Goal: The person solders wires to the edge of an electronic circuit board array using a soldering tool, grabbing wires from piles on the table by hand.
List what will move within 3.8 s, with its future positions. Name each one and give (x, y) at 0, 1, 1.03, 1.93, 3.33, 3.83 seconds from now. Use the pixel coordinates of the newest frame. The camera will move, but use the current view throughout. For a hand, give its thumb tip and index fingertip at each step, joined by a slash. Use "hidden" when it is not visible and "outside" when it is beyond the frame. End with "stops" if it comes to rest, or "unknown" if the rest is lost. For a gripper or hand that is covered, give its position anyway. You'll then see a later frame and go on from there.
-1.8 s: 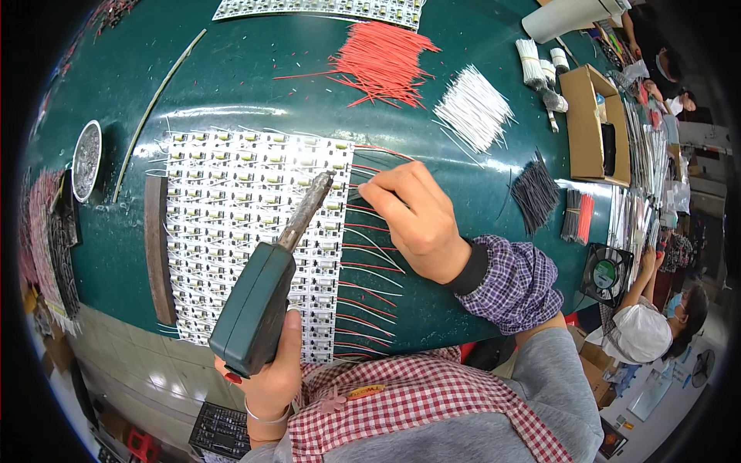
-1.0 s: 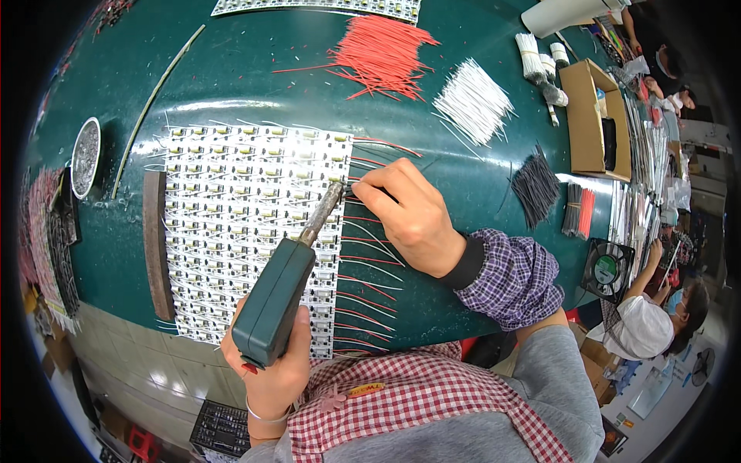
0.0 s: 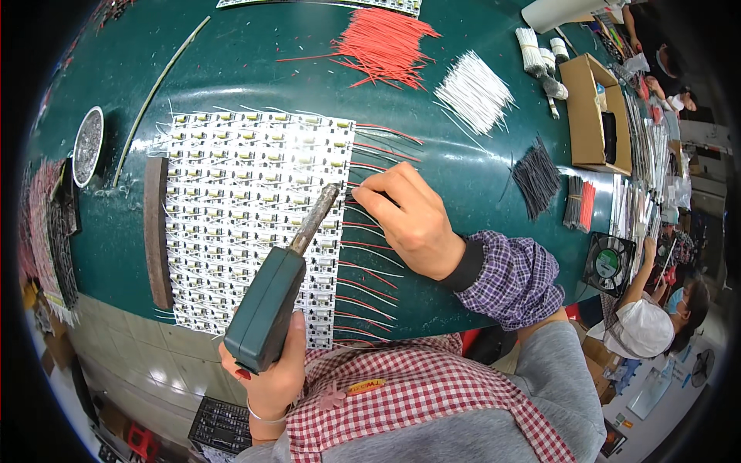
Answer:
dark green soldering gun: (272, 299) (265, 309) (266, 309) (268, 314) (260, 321) (257, 327)
small bunch of thin black wires: (350, 191) (351, 190) (352, 190) (348, 212) (350, 209) (364, 244)
left hand: (296, 314)/(277, 306) (295, 324)/(272, 310) (294, 324)/(272, 310) (292, 330)/(271, 317) (289, 336)/(269, 325) (284, 341)/(262, 326)
right hand: (376, 212)/(362, 192) (376, 212)/(364, 192) (378, 212)/(365, 192) (374, 229)/(361, 213) (375, 228)/(363, 212) (394, 256)/(383, 240)

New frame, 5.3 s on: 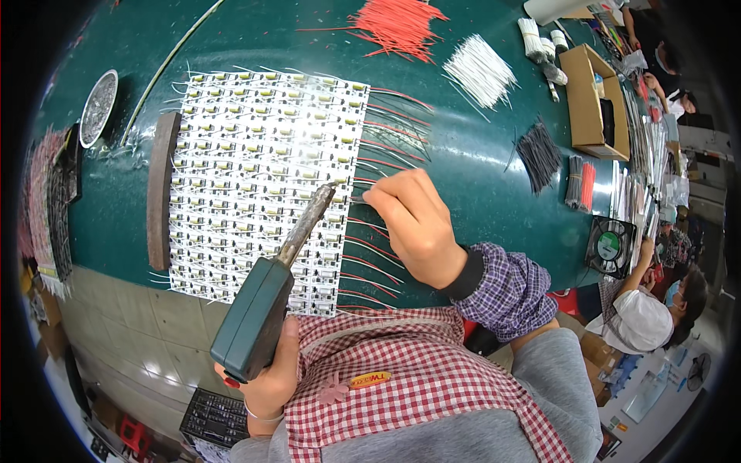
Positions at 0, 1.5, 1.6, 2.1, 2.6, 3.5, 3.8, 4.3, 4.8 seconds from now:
dark green soldering gun: (259, 308) (275, 310) (280, 306) (237, 317) (238, 324) (285, 323) (278, 328) (274, 334) (284, 339)
small bunch of thin black wires: (359, 197) (354, 205) (353, 206) (354, 205) (355, 222) (350, 226) (350, 225) (353, 225) (348, 240)
left hand: (289, 323)/(266, 305) (297, 326)/(282, 315) (299, 324)/(287, 315) (278, 336)/(249, 308) (268, 356)/(250, 314) (310, 348)/(289, 324) (306, 348)/(287, 328) (298, 351)/(280, 327) (307, 357)/(290, 338)
right hand: (380, 215)/(373, 195) (380, 221)/(367, 207) (381, 220)/(365, 207) (376, 224)/(367, 208) (378, 240)/(369, 222) (371, 244)/(362, 227) (374, 238)/(362, 226) (374, 241)/(368, 227) (371, 257)/(361, 243)

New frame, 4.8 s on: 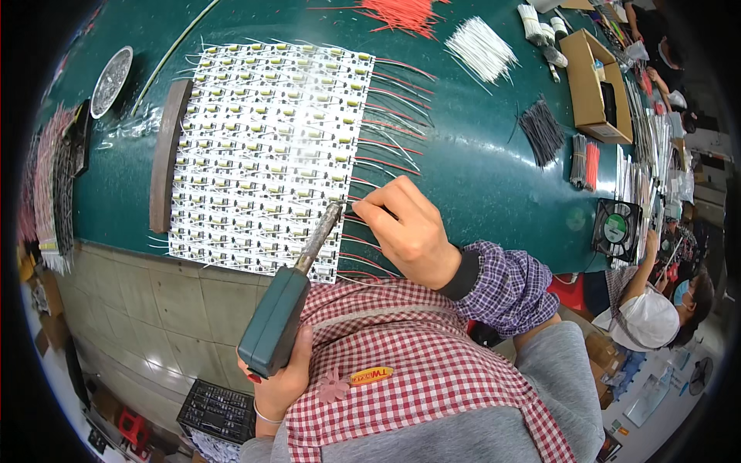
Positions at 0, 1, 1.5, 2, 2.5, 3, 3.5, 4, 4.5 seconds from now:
dark green soldering gun: (280, 310) (277, 315) (273, 318) (272, 320) (277, 326) (286, 324) (278, 331) (278, 336) (286, 334)
small bunch of thin black wires: (350, 205) (349, 204) (351, 204) (351, 203) (347, 225) (346, 224) (345, 224) (345, 240) (344, 241)
left hand: (304, 330)/(287, 310) (303, 334)/(288, 314) (302, 335)/(286, 312) (300, 337)/(281, 313) (305, 344)/(283, 322) (308, 340)/(296, 329) (305, 344)/(290, 332) (305, 350)/(289, 340) (307, 350)/(296, 343)
right hand: (373, 224)/(363, 207) (373, 222)/(364, 205) (376, 216)/(361, 204) (374, 222)/(364, 203) (371, 243)/(360, 227) (369, 243)/(358, 227) (369, 242)/(357, 227) (372, 253)/(358, 241) (372, 255)/(357, 243)

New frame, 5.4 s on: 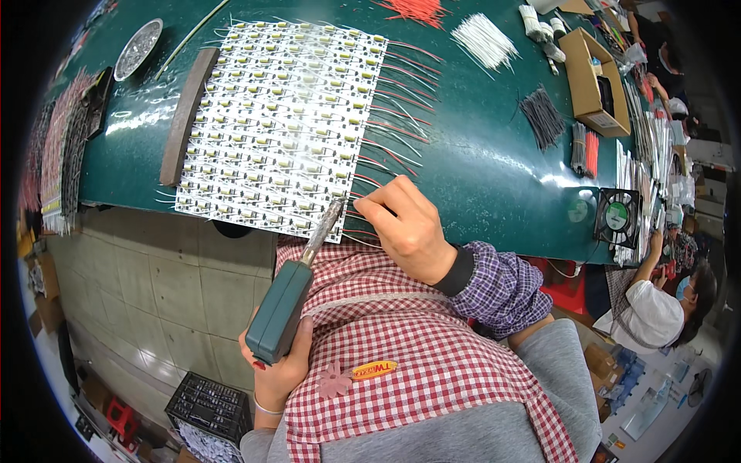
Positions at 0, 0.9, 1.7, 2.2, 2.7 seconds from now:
dark green soldering gun: (285, 302) (269, 314) (282, 314) (274, 321) (275, 330)
small bunch of thin black wires: (351, 203) (351, 209) (348, 219) (348, 217) (344, 235)
left hand: (307, 322)/(295, 312) (298, 326)/(290, 317) (304, 331)/(295, 323) (300, 334)/(291, 325) (299, 344)/(286, 334)
right hand: (376, 217)/(365, 205) (376, 222)/(365, 209) (371, 227)/(359, 219) (372, 232)/(362, 222) (364, 244)/(356, 238)

